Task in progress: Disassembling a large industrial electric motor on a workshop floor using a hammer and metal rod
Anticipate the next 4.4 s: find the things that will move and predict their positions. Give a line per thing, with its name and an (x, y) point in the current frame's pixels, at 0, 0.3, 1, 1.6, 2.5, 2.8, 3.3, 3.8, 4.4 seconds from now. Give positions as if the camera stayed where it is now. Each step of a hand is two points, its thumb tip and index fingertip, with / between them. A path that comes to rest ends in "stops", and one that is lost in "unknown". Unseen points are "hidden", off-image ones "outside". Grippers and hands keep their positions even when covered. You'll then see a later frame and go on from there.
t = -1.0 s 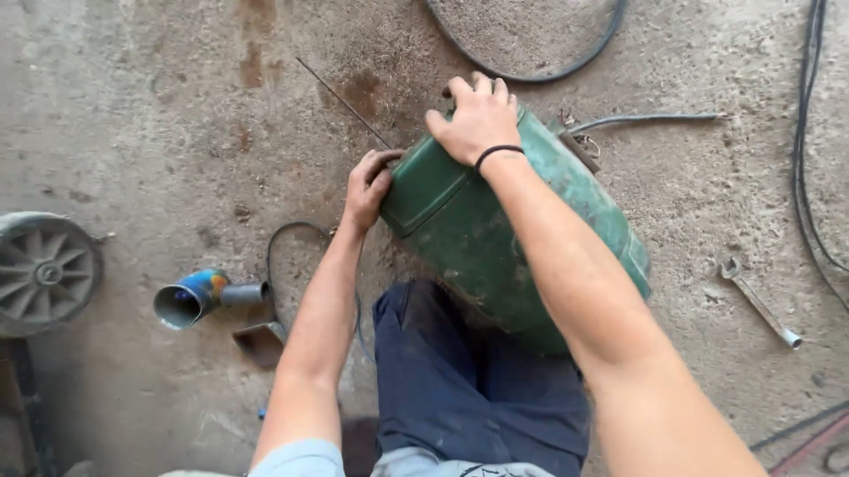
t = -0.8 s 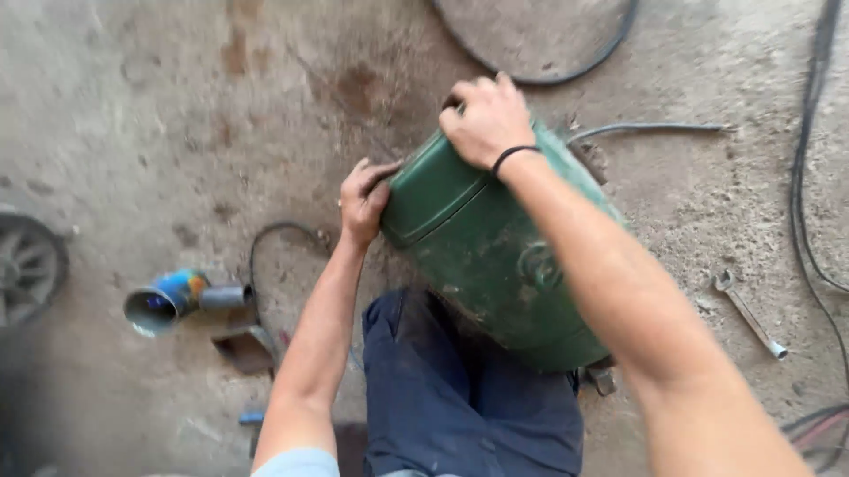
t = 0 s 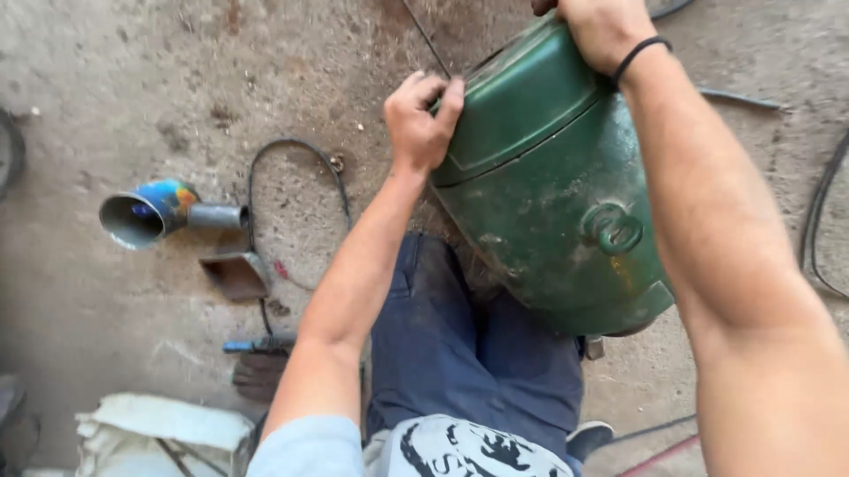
green electric motor: (564, 186) (535, 177) (518, 111) (572, 151) (636, 226) (630, 227) (634, 223) (645, 226) (629, 211)
left hand: (456, 85)/(448, 105) (435, 90)/(439, 91) (432, 62)/(431, 84) (425, 69)/(434, 87) (637, 198)/(643, 200) (640, 194)/(646, 194) (637, 191)/(646, 191) (629, 186)/(635, 184) (621, 186)/(626, 181)
right hand: (557, 3)/(540, 13) (544, 20)/outside (537, 9)/outside outside (666, 287)/(695, 263) (666, 284)/(693, 263) (665, 276)/(690, 258) (667, 286)/(696, 266) (747, 361)/(754, 329)

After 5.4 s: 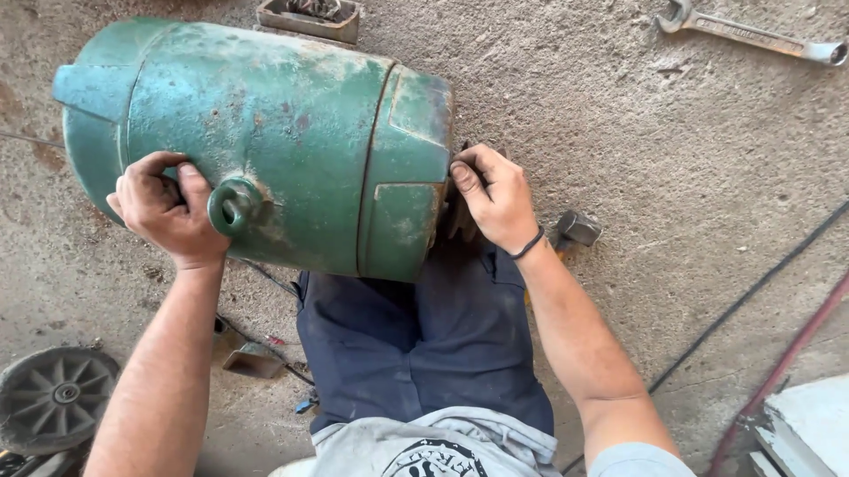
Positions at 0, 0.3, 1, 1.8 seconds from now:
long rusty metal rod: hidden (454, 171) (454, 175) (539, 175)
right hand: (452, 170)/(455, 168) (450, 182)/(457, 164) (445, 189)/(452, 158) (628, 187)/(629, 182)

